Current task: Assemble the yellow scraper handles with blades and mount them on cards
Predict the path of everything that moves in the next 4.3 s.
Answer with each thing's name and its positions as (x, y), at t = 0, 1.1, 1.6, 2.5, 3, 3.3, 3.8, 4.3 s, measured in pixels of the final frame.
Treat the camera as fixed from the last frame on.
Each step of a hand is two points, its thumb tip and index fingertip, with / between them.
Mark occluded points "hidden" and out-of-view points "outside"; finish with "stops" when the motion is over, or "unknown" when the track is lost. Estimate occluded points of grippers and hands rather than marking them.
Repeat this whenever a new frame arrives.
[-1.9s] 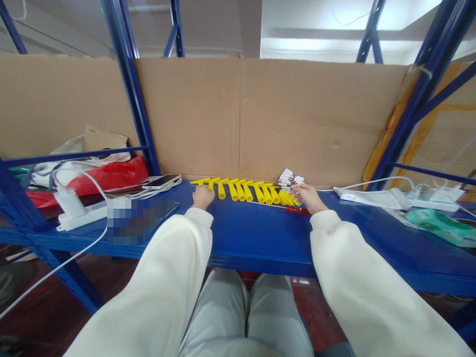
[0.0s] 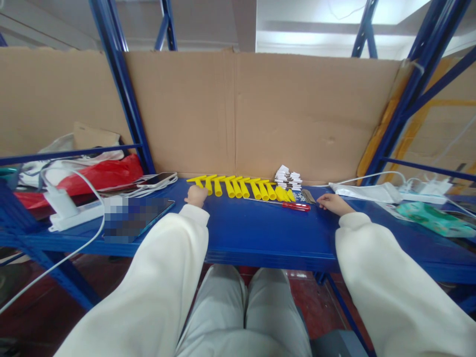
yellow scraper handle: (198, 182) (197, 183) (202, 176) (215, 156) (228, 164) (227, 166) (231, 179) (237, 192)
left hand: (207, 191)/(206, 188) (200, 193)/(199, 186) (198, 182)/(196, 175) (211, 169)/(207, 168) (229, 180)/(224, 162) (228, 185)/(222, 160) (233, 189)/(235, 171) (233, 197)/(240, 185)
right hand: (318, 202)/(317, 203) (317, 201)/(317, 203) (317, 201)/(316, 203) (317, 201)/(317, 204) (317, 201)/(316, 204) (317, 201)/(317, 203) (318, 201)/(317, 203) (310, 195)/(309, 197)

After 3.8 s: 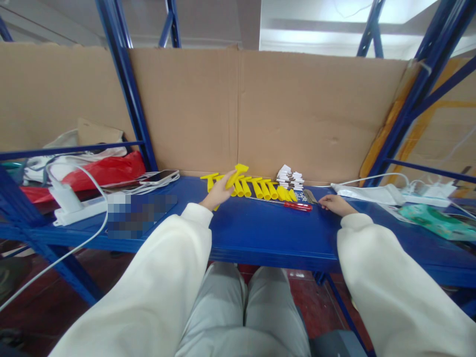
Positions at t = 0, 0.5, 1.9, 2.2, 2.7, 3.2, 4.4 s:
yellow scraper handle: (234, 178) (239, 191) (238, 192) (239, 191) (253, 191) (260, 195) (261, 197)
red-handled screwdriver: (291, 205) (291, 205) hidden (320, 205) stops
left hand: (235, 188)/(237, 170) (235, 196)/(242, 183) (235, 197)/(243, 184) (236, 197)/(244, 185) (249, 198)/(255, 185) (259, 199)/(265, 187) (259, 203)/(265, 190)
right hand: (319, 202)/(319, 204) (312, 195)/(311, 197) unknown

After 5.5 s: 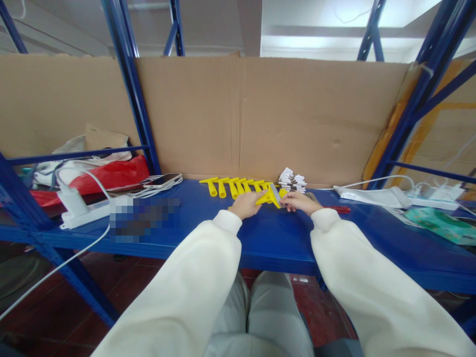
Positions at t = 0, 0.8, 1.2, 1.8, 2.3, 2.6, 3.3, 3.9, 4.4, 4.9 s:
yellow scraper handle: (262, 199) (252, 203) stops
metal scraper blade: (276, 194) (273, 195) (276, 199) (281, 203) (275, 196) (275, 200) stops
yellow blade clamp plate: hidden hidden hidden hidden hidden hidden (284, 194) (286, 187) (295, 192) (285, 198)
left hand: (259, 204)/(266, 190) (258, 204)/(273, 194) (258, 204)/(276, 194) (263, 204)/(280, 197) (261, 201)/(272, 193) stops
right hand: (277, 202)/(282, 204) (273, 200)/(278, 204) (273, 198)/(278, 201) (276, 190)/(282, 196) (288, 201)/(287, 199) (282, 200)/(284, 200) (285, 199)/(286, 198) (295, 190)/(292, 191) (295, 181)/(295, 185) (280, 193)/(283, 194)

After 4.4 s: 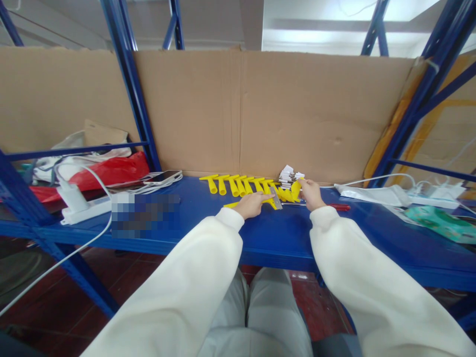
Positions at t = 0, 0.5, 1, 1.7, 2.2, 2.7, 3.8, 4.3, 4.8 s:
yellow blade clamp plate: (295, 189) (286, 196) (276, 198) (274, 200) (275, 203) (275, 203) (277, 206) (279, 207) (279, 209)
left hand: (260, 202)/(275, 195) (260, 202)/(273, 192) (261, 204)/(270, 188) (261, 204)/(271, 187) (261, 204)/(273, 196) (263, 205)/(272, 196) (268, 207)/(275, 200) (269, 206)/(277, 201) (269, 209)/(277, 204)
right hand: (296, 179)/(295, 183) (280, 191)/(283, 191) (273, 192)/(280, 196) (273, 195)/(279, 196) (297, 187)/(293, 186) (307, 199)/(297, 200) (302, 201)/(300, 201) (305, 199)/(302, 201) (297, 195)/(297, 198)

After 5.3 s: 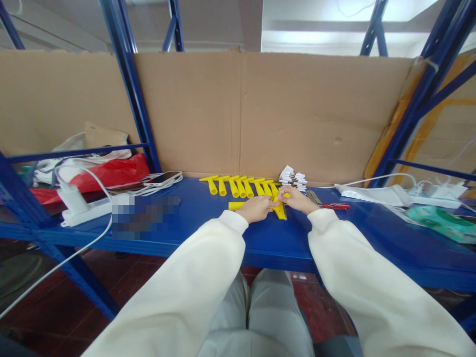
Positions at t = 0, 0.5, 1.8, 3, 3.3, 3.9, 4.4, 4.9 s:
yellow scraper handle: (256, 206) (256, 206) (256, 203) (257, 186) (258, 200) (257, 204) stops
yellow blade clamp plate: (280, 210) (280, 210) (278, 202) (263, 179) (270, 178) (267, 184) stops
small silver screw: hidden hidden hidden hidden hidden hidden (287, 188) (273, 189)
left hand: (270, 210)/(279, 206) (270, 210)/(278, 206) (269, 203)/(276, 196) (263, 182)/(265, 177) (271, 186)/(271, 188) (274, 192)/(269, 191) (270, 195)/(268, 192) (270, 194)/(269, 192)
right hand: (277, 197)/(278, 200) (279, 196)/(277, 200) (275, 204)/(278, 202) (311, 196)/(305, 196) (308, 200)/(303, 201) (306, 201)/(305, 204) (287, 188)/(287, 190) (271, 187)/(276, 191)

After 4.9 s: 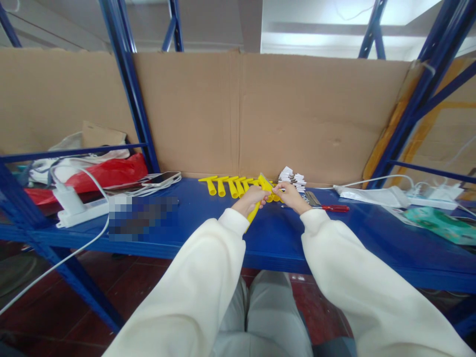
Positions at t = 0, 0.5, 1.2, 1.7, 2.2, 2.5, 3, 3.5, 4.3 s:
red-handled screwdriver: (325, 207) (325, 207) (325, 207) (325, 207) (326, 207) (320, 199) (314, 191) stops
yellow blade clamp plate: (266, 184) (265, 183) (266, 183) (257, 181) stops
left hand: (269, 195)/(268, 193) (272, 195)/(269, 192) (277, 191)/(272, 190) (267, 190)/(261, 188) (260, 190)/(258, 188) stops
right hand: (271, 188)/(275, 191) (269, 188)/(275, 189) (269, 189)/(276, 191) (320, 197)/(322, 198) (317, 200)/(323, 204) (314, 202)/(316, 200) (311, 194)/(311, 192) (310, 193)/(310, 191) (312, 191)/(314, 190)

